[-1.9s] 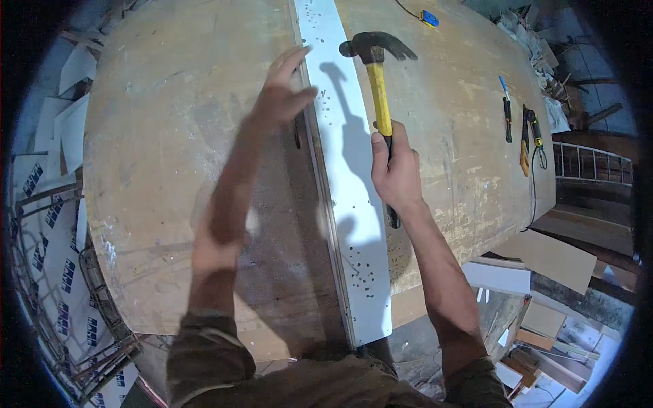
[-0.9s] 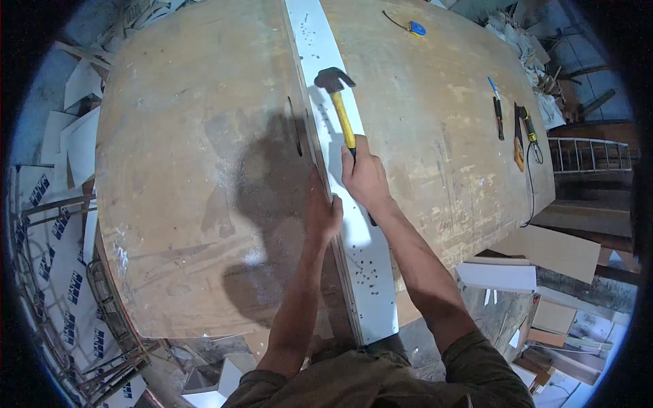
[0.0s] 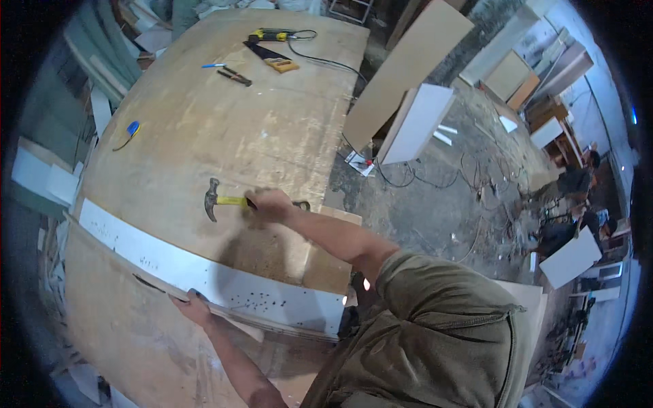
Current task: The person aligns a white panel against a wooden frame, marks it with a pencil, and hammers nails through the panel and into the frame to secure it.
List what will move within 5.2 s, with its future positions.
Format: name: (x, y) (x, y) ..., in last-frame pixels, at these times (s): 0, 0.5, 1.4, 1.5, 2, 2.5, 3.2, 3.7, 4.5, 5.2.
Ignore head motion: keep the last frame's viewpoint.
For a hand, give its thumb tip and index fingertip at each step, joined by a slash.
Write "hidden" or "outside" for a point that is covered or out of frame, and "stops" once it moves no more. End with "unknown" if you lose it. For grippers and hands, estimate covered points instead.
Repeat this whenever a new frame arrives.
claw hammer with yellow and black handle: (250, 202) (260, 182) stops
short white-faced plywood strip: (443, 138) (443, 138) (443, 138) (443, 138) (443, 138) (443, 138) (437, 117) (459, 130) (486, 144) (428, 269)
left hand: (189, 289)/(172, 285) (234, 280)/(215, 287) (450, 74)/(443, 62) (452, 69)/(444, 57) (445, 66)/(438, 62) (453, 58)/(450, 48) (458, 48)/(457, 39) unknown
right hand: (253, 205)/(252, 197) (417, 226)/(415, 221) (447, 227)/(445, 230) (445, 223)/(443, 227) (463, 149)/(462, 149) (431, 144)/(430, 142) (434, 127)/(434, 125) (455, 139)/(455, 144) (485, 157)/(476, 157) (441, 215)/(432, 220)

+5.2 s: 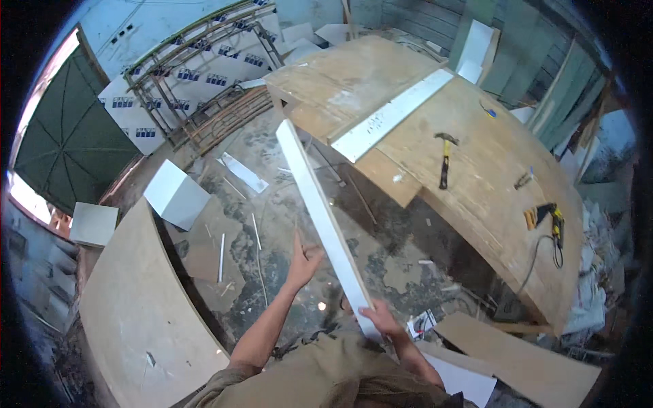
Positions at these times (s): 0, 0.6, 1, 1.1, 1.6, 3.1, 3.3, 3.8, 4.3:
short white-faced plywood strip: (329, 230) (360, 104) (380, 94) (384, 94) (378, 101) stops
left hand: (317, 253)/(292, 231) (261, 291)/(260, 291) (231, 183)/(232, 186) (219, 158)/(221, 162) (299, 110)/(301, 108) (335, 133)/(337, 128) (345, 153)/(348, 143) (344, 144)/(343, 134) (369, 123)/(364, 112)
right hand: (357, 310)/(355, 302) (361, 140)/(360, 137) (373, 101)/(380, 103) (374, 110)/(384, 111) (406, 121)/(414, 127) (394, 230)/(390, 233) (392, 236)/(387, 246) (395, 233)/(398, 236) (435, 170)/(446, 175)

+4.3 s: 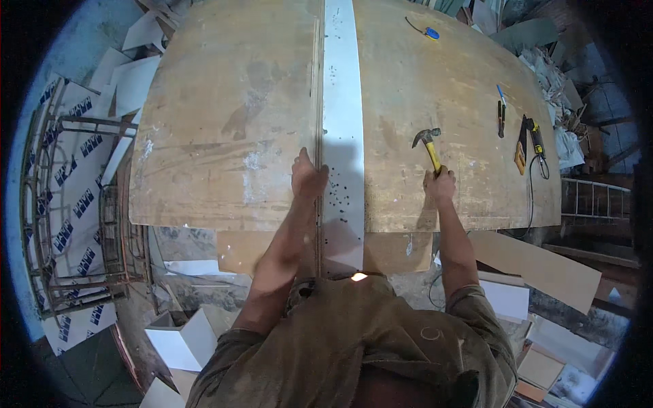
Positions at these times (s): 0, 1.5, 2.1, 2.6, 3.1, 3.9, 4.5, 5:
claw hammer with yellow and black handle: (438, 168) (365, 221) (371, 220) (370, 84) (364, 87) (388, 95) (394, 62) (378, 48)
short white-faced plywood strip: (316, 117) (323, 128) (319, 122) (321, 108) (325, 102) (320, 100) (323, 83) (318, 78)
left hand: (326, 165)/(304, 148) (334, 169)/(314, 155) (331, 171)/(310, 148) (325, 171)/(308, 152) (326, 171)/(310, 155) (322, 175)/(311, 151) (328, 79)/(301, 58) (330, 42)/(319, 40)
right hand: (431, 172)/(442, 167) (371, 223)/(379, 221) (370, 222)/(377, 218) (363, 87)/(370, 90) (358, 84)/(367, 86) (379, 85)/(377, 92) (386, 56)/(382, 63) (379, 45)/(379, 52)

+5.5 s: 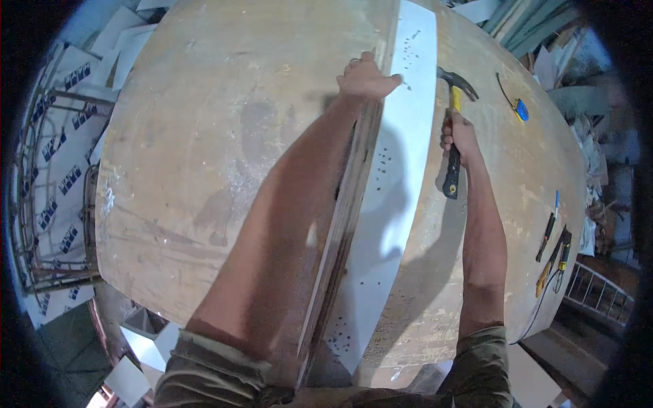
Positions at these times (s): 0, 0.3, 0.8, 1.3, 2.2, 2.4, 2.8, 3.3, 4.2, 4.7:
claw hammer with yellow and black handle: (455, 124) (457, 125) (450, 154) (429, 208) (439, 198) (437, 201) (426, 218) (438, 194) (422, 242) (441, 183)
short white-faced plywood strip: (355, 168) (348, 182) (348, 182) (350, 184) (348, 194) (346, 193) (341, 191) stops
left hand: (395, 77)/(361, 58) (357, 96)/(344, 94) (367, 185)/(340, 151) (355, 174)/(345, 156) (366, 193)/(333, 165) (360, 192)/(331, 163) (354, 189)/(344, 173) (353, 186)/(336, 163) (349, 188)/(335, 163) (347, 187)/(334, 164)
right hand: (452, 106)/(448, 119) (453, 107)/(448, 119) (452, 141)/(446, 146) (426, 199)/(420, 198) (437, 191)/(431, 191) (435, 191)/(428, 190) (427, 208)/(420, 205) (437, 182)/(430, 183) (422, 230)/(413, 237) (443, 172)/(439, 173)

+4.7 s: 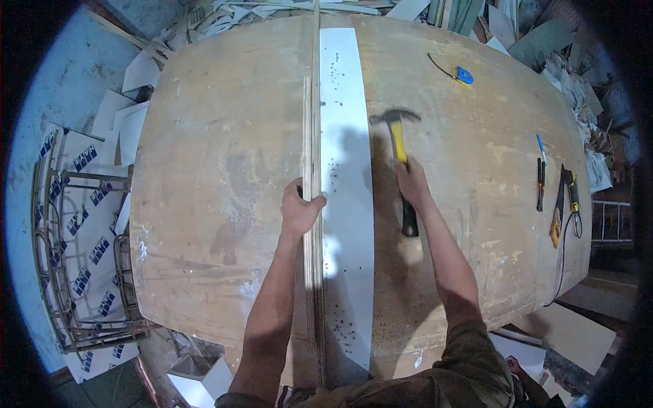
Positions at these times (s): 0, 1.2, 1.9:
claw hammer with yellow and black handle: (402, 168) (374, 75) (388, 106)
right hand: (399, 158)/(399, 160) (360, 70)/(367, 70) (383, 99)/(389, 104)

